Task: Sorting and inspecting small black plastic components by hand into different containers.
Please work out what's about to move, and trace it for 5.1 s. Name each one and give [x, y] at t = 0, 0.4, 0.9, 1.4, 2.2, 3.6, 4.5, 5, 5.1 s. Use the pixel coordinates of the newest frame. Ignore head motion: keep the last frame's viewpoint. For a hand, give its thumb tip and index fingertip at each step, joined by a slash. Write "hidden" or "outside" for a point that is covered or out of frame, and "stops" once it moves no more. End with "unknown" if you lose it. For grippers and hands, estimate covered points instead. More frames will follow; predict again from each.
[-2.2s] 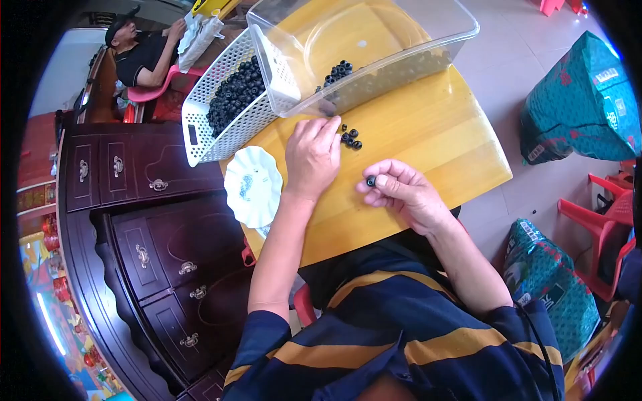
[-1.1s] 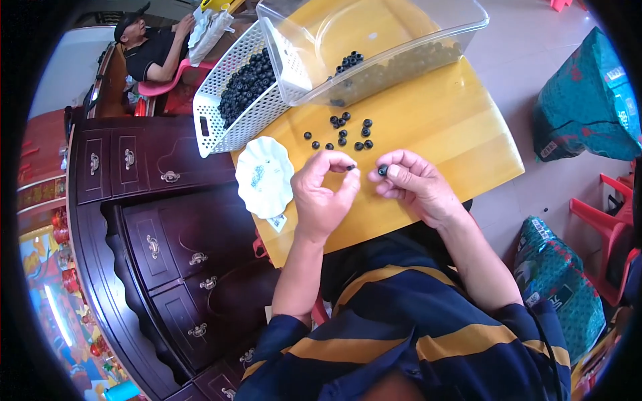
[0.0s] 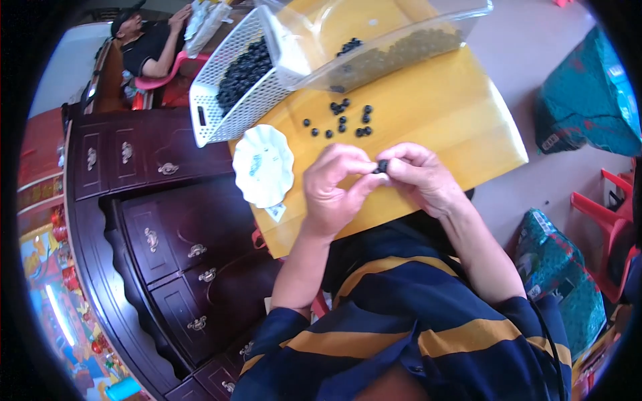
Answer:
round black plastic component: [382, 165] [384, 167] [379, 170] [373, 184] [261, 132] hidden hidden hidden hidden
round black plastic component: [329, 133] [329, 133] [329, 133] [329, 133] [329, 133] hidden [392, 171] [393, 165] [398, 165]
left hand: [383, 176]/[371, 170] [384, 179]/[372, 172] [380, 185]/[368, 172] [381, 202]/[375, 179] [270, 138]/[265, 129] [336, 135]/[333, 130] [299, 162]/[299, 152] [280, 158]/[279, 152] [284, 154]/[283, 152]
right hand: [391, 163]/[382, 157] [394, 165]/[385, 159] [388, 166]/[383, 162] [380, 179]/[392, 172] [377, 174]/[381, 172] [381, 169]/[383, 170] [392, 174]/[387, 165] [396, 169]/[387, 157] [394, 167]/[386, 155]

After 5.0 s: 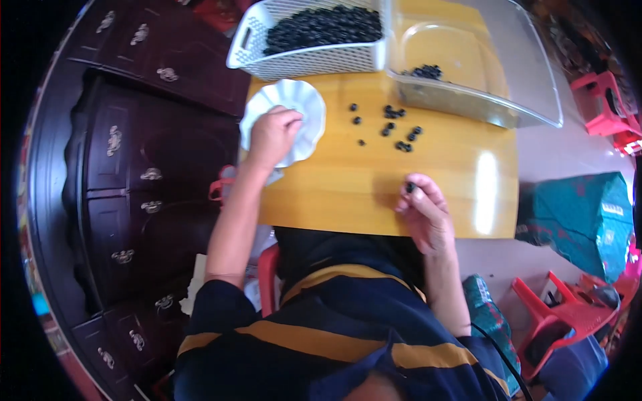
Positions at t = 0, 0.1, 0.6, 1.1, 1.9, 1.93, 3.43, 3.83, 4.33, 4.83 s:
round black plastic component: [410, 186] [415, 188] [403, 182] [396, 186] [404, 189] [405, 187] [398, 184] [399, 184] [399, 193] [397, 199]
tiny black plastic plug: [361, 142] [361, 142] [361, 142] [361, 142] [361, 142] [361, 142] [400, 183] [404, 183] hidden hidden
left hand: [296, 123]/[298, 117] [303, 121]/[302, 119] [377, 180]/[377, 173] [397, 190]/[398, 184] [365, 170]/[366, 157] [360, 162]/[364, 148] [398, 187]/[397, 176] [402, 187]/[399, 177] [396, 203]/[400, 188] [399, 213]/[405, 199]
right hand: [417, 192]/[412, 177] [416, 190]/[411, 175] [413, 185]/[406, 173] [405, 188]/[400, 177] [412, 195]/[403, 183] [415, 192]/[405, 179] [412, 188]/[409, 180] [412, 188]/[411, 181] [404, 194]/[404, 190] [404, 199]/[414, 197]

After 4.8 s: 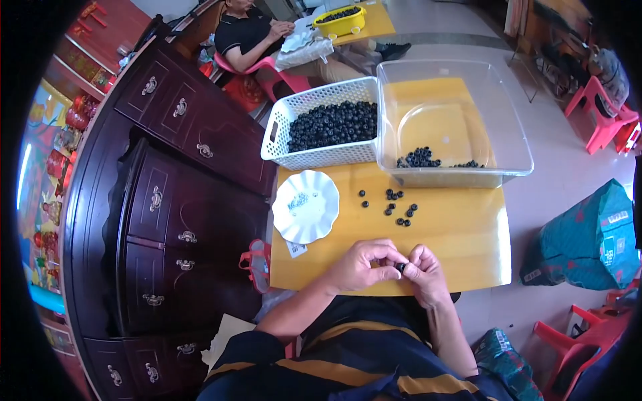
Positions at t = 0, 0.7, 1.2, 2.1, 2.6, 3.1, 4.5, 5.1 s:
round black plastic component: [406, 223] [406, 223] [406, 223] [406, 223] [406, 223] [413, 246] hidden [413, 253]
left hand: [400, 277]/[404, 266] [402, 270]/[404, 261] [343, 172]/[341, 168] [370, 184]/[371, 178] [403, 226]/[402, 217] [409, 248]/[415, 237] [413, 251]/[423, 240] [408, 254]/[412, 247]
right hand: [405, 267]/[415, 265] [409, 261]/[414, 261] [417, 251]/[416, 255] [414, 252]/[413, 255] [414, 254]/[412, 255] [422, 246]/[414, 243] [423, 245]/[411, 248] [419, 248]/[410, 253]

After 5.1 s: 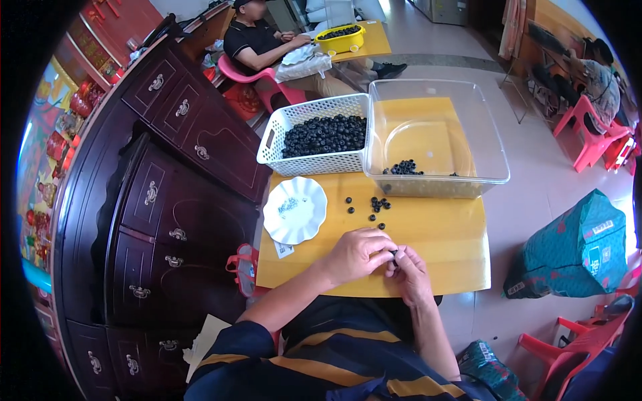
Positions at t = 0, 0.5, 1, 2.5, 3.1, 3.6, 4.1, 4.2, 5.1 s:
round black plastic component: [394, 254] [390, 256] [394, 254] hidden [408, 246] [410, 245] [399, 247] [399, 248] [389, 261]
left hand: [390, 255]/[393, 248] [384, 257]/[389, 252] [382, 254]/[382, 250] [377, 270]/[386, 259] [362, 256]/[362, 245] [277, 220]/[277, 213] [284, 217]/[284, 214] [297, 216]/[297, 216] [385, 266]/[382, 259]
right hand: [400, 251]/[392, 255] [394, 254]/[388, 259] [396, 254]/[393, 256] [383, 267]/[382, 265] [415, 245]/[406, 240] [417, 248]/[412, 239] [406, 250]/[402, 242] [406, 250]/[403, 240] [395, 261]/[391, 255]

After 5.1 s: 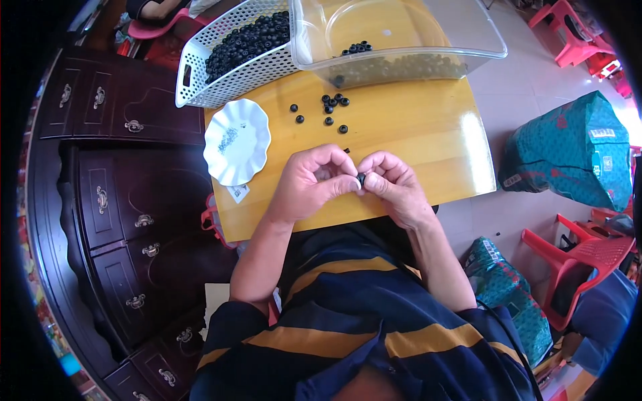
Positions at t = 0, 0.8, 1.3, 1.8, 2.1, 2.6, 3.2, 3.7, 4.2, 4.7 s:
round black plastic component: [361, 179] [378, 160] [373, 159] [369, 164] [368, 166] [365, 167] [352, 195] [347, 190] [220, 68] hidden
tiny black plastic plug: [346, 150] [346, 150] [340, 150] [362, 164] [362, 165] [358, 169] hidden hidden hidden hidden
left hand: [359, 184]/[352, 175] [347, 156]/[348, 145] [337, 154]/[337, 148] [359, 165]/[359, 157] [361, 166]/[359, 159] [358, 171]/[351, 163] [354, 208]/[359, 189] [350, 200]/[352, 185] [220, 75]/[220, 63] [305, 116]/[308, 107]
right hand: [370, 174]/[363, 166] [387, 158]/[376, 148] [384, 158]/[374, 149] [377, 162]/[370, 155] [377, 165]/[371, 156] [372, 167]/[368, 159] [360, 195]/[368, 175] [352, 189]/[360, 177] [358, 178]/[364, 172] [356, 172]/[361, 168]

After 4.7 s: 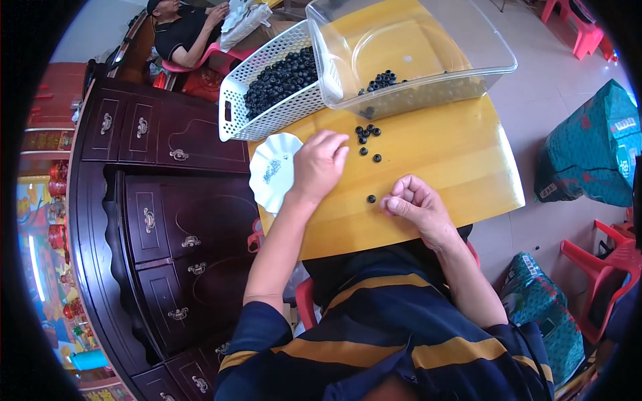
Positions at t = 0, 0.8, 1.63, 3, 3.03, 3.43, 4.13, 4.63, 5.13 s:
round black plastic component: [363, 151] [363, 151] [363, 151] [412, 193] [412, 192] [408, 191] [400, 189] [397, 195] [399, 195]
left hand: [343, 148]/[344, 139] [359, 142]/[358, 138] [365, 177]/[364, 165] [362, 190]/[359, 171] [342, 183]/[338, 167] [285, 161]/[283, 153] [292, 171]/[288, 168] [385, 201]/[382, 198] [390, 202]/[386, 196]
right hand: [391, 200]/[395, 195] [392, 196]/[394, 194] [395, 191]/[396, 191] [417, 195]/[410, 182] [415, 195]/[408, 181] [410, 193]/[405, 183] [406, 191]/[400, 181] [399, 199]/[396, 189] [402, 196]/[401, 188]

